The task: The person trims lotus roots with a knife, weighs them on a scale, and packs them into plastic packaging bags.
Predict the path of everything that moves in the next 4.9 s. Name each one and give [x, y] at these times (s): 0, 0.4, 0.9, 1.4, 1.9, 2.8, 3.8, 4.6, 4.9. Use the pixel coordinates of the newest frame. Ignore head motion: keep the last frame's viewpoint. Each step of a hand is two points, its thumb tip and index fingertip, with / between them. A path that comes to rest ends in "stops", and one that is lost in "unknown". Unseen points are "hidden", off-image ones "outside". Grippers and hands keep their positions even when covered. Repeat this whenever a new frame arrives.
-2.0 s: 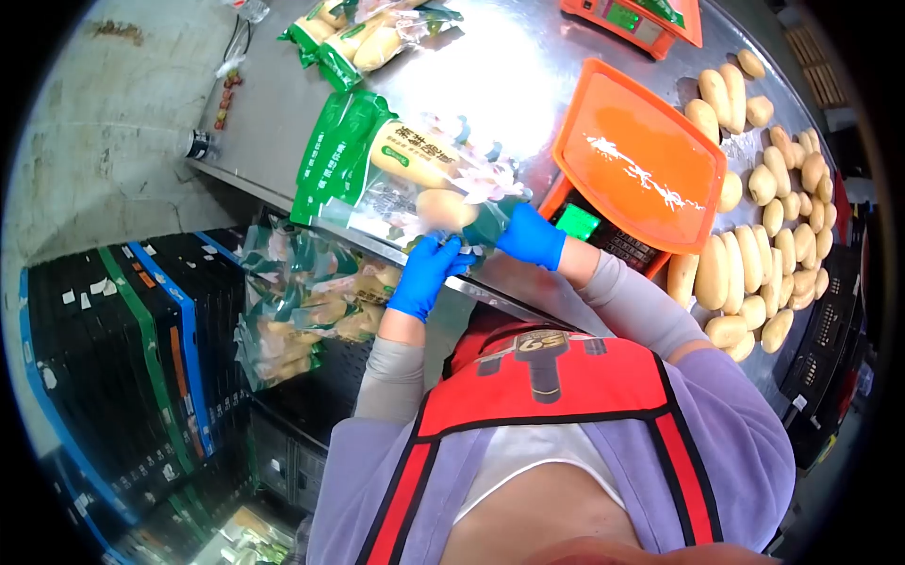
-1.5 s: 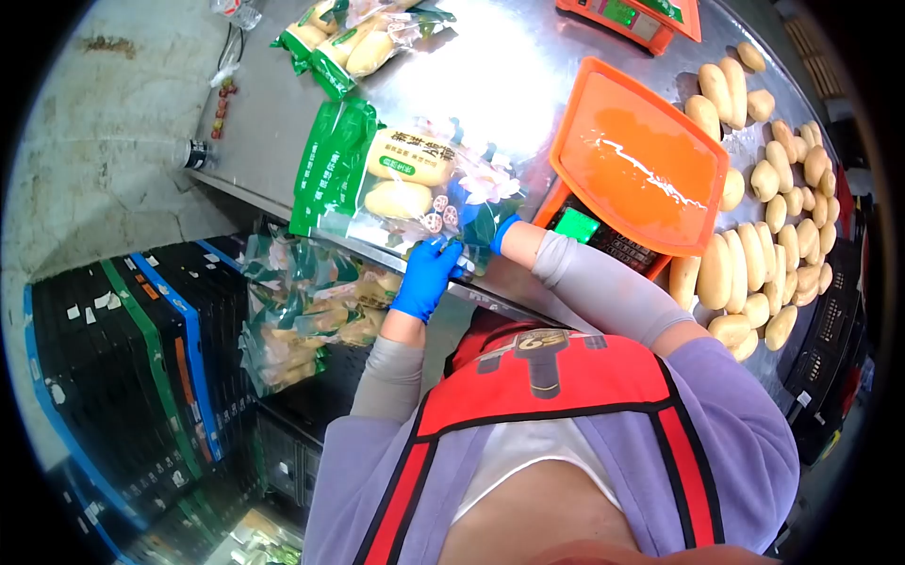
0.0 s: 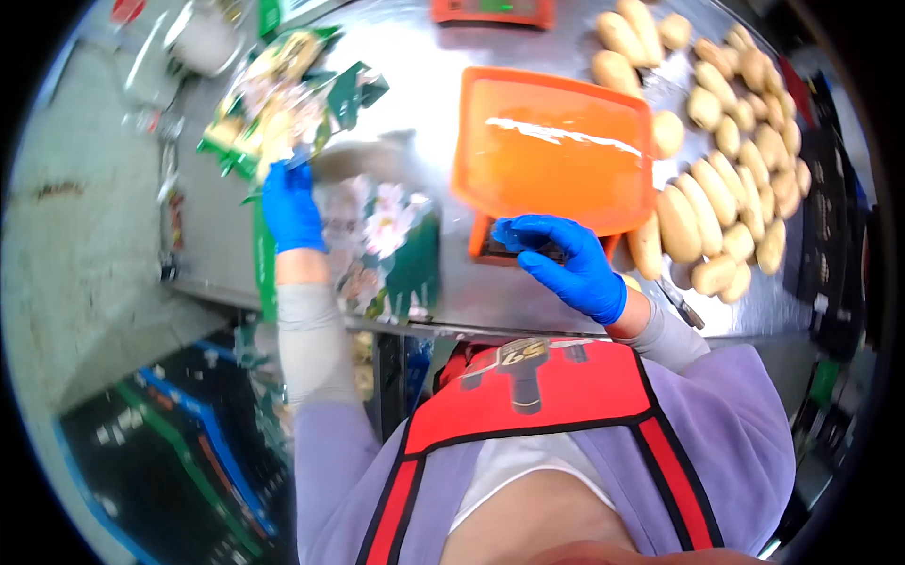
green and clear packaging bag with lotus root: [300, 124] [335, 90] [352, 72] stops
wooden-handled knife: [676, 299] [676, 299] [676, 299] [676, 299] [676, 299] [676, 299] [699, 300] [728, 300] [753, 296]
plump barrel-shaped lotus root: [706, 109] [706, 109] [706, 109] [706, 109] [706, 109] [740, 194] [693, 268] [710, 281] [714, 277]
left hand: [276, 165]/[286, 150] [308, 82]/[317, 75] [353, 86]/[361, 86] [354, 213]/[351, 203] [383, 252]/[369, 241] [544, 216]/[527, 161] [693, 283]/[688, 250] [706, 321]/[712, 244] [706, 316]/[717, 241]
right hand: [525, 260]/[508, 227] [635, 257]/[636, 228] [716, 235]/[719, 219] [758, 252]/[766, 245] [728, 180]/[739, 170] [765, 229]/[739, 173] [696, 326]/[703, 307] [727, 322]/[744, 303] [738, 316]/[749, 304]

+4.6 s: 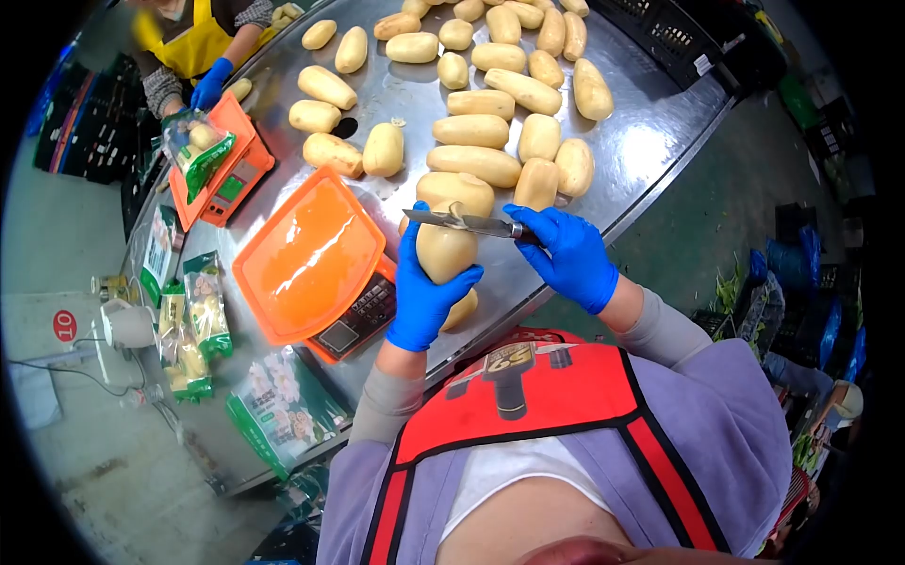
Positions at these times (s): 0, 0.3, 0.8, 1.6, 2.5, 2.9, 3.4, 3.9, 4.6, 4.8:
wooden-handled knife: [498, 227] [578, 167] [536, 222] [587, 147] [535, 182] [521, 246] [556, 242] stops
plump barrel-shaped lotus root: [445, 243] [434, 241] [436, 245] [478, 247] [479, 264] [401, 235] [480, 251] [471, 264] [466, 259] [493, 204]
left hand: [481, 273]/[425, 212] [465, 275]/[415, 211] [434, 258]/[420, 216] [452, 231]/[489, 234] [450, 254]/[491, 249] [421, 262]/[379, 205] [494, 281]/[450, 217] [410, 224]/[466, 211] [404, 227]/[460, 206] [407, 229]/[449, 214]
right hand: [522, 243]/[512, 211] [579, 201]/[581, 177] [553, 233]/[549, 209] [586, 159]/[593, 152] [538, 206]/[527, 203] [530, 261]/[531, 243] [509, 276]/[498, 221] [474, 301]/[472, 225] [469, 294]/[471, 218] [484, 239]/[519, 169]

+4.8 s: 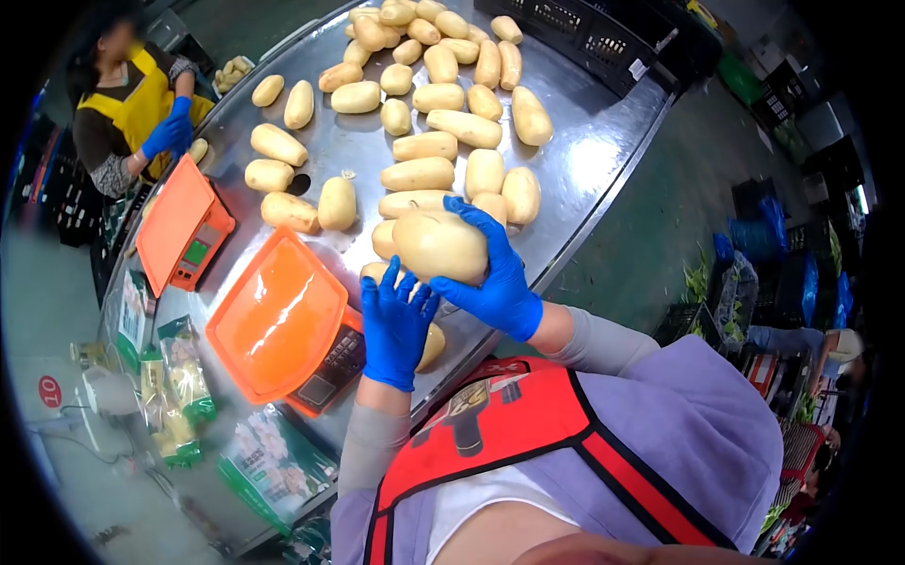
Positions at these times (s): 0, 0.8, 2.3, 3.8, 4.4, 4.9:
plump barrel-shaped lotus root: [440, 247] [258, 309] [252, 318] stops
small round lotus root: [396, 79] [396, 79] [329, 133] [277, 287] [358, 180] [360, 177]
left hand: [365, 280]/[403, 260] [270, 298]/[223, 293] [272, 454]/[258, 453] [322, 448]/[284, 450] stops
right hand: [436, 282]/[460, 210] [503, 189]/[524, 162] [334, 154]/[328, 114] [294, 316]/[268, 276] [366, 196]/[344, 166] [379, 134]/[373, 115]

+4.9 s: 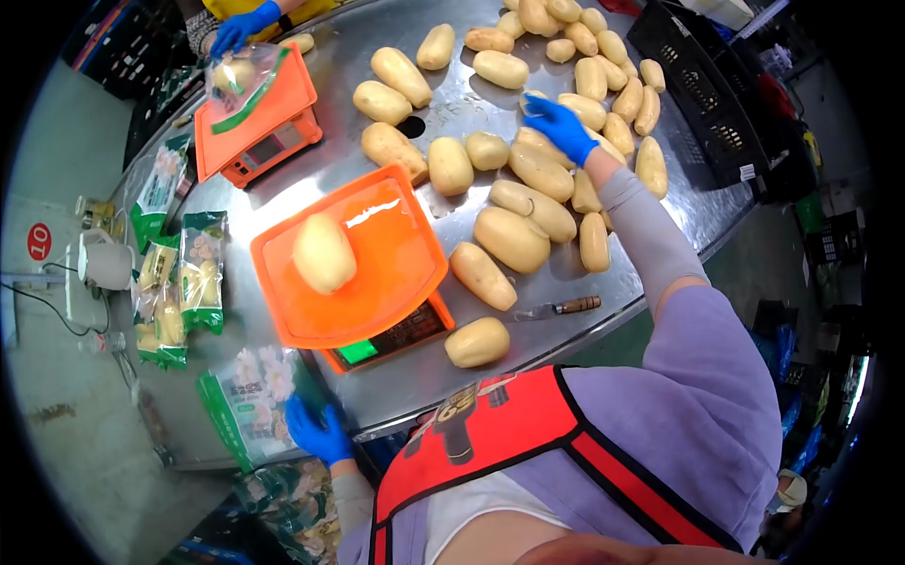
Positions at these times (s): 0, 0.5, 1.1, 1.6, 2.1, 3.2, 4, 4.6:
plump barrel-shaped lotus root: [324, 253] [324, 253] [324, 253] [324, 253] [324, 253] [324, 253] [324, 253] [309, 240]
large oval lotus root: [583, 110] [583, 110] [583, 110] [552, 110] [592, 108] [385, 218] [375, 217] [364, 235]
short blunt lotus root: [590, 78] [590, 78] [584, 76] [539, 71] stops
right hand: [526, 121]/[524, 98] [612, 107]/[635, 106] [571, 91]/[598, 71] [554, 124]/[553, 92] [609, 107]/[576, 101] [507, 198]/[503, 177] [373, 269]/[364, 216] [306, 276]/[282, 246]

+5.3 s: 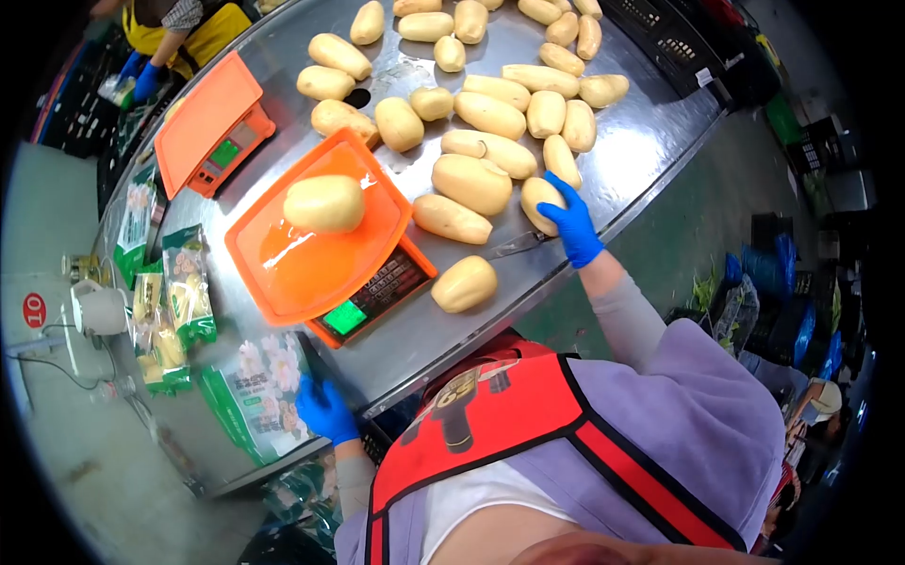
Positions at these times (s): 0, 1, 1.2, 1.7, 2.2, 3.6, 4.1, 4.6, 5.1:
plump barrel-shaped lotus root: [542, 205] [521, 169] stops
large oval lotus root: [324, 203] [324, 203] [324, 203] [324, 203] [324, 203] [310, 376] [314, 371] [324, 369] [321, 356]
grooved oblong lotus root: [546, 113] [515, 97] [462, 111] [327, 162] stops
left hand: [326, 385]/[306, 380] [322, 384]/[305, 381] [325, 385]/[305, 380] [326, 398]/[312, 388] [310, 399]/[308, 391] [291, 404]/[258, 381] [289, 408]/[266, 375] [301, 397]/[277, 360] [304, 410]/[277, 370]
right hand: [540, 206]/[546, 177] [541, 89]/[508, 90] [477, 124]/[450, 106] [338, 178]/[332, 129] [388, 158]/[378, 137] [326, 391]/[280, 392] [332, 387]/[280, 384] [342, 395]/[285, 369] [312, 383]/[277, 331]

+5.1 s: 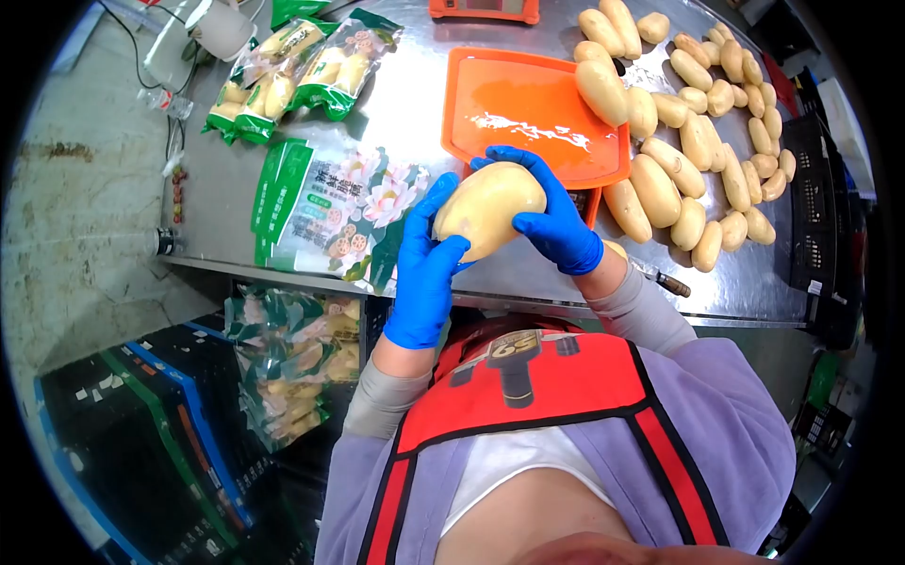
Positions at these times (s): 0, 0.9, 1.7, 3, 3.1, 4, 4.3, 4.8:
wooden-handled knife: [658, 277] [658, 277] [656, 274] [651, 248] [650, 247] [640, 257] [638, 257] [635, 264]
large oval lotus root: [489, 209] [481, 227] [503, 194] [553, 172] [558, 170] [554, 174] stops
left hand: [464, 238]/[445, 183] [457, 254]/[448, 194] [477, 194]/[504, 179] unknown
right hand: [519, 219]/[497, 152] [500, 248]/[477, 172] [675, 253]/[677, 245] [669, 270]/[670, 251] [669, 270]/[668, 251] [659, 278]/[657, 260] [657, 280]/[655, 261] [655, 285]/[653, 267]

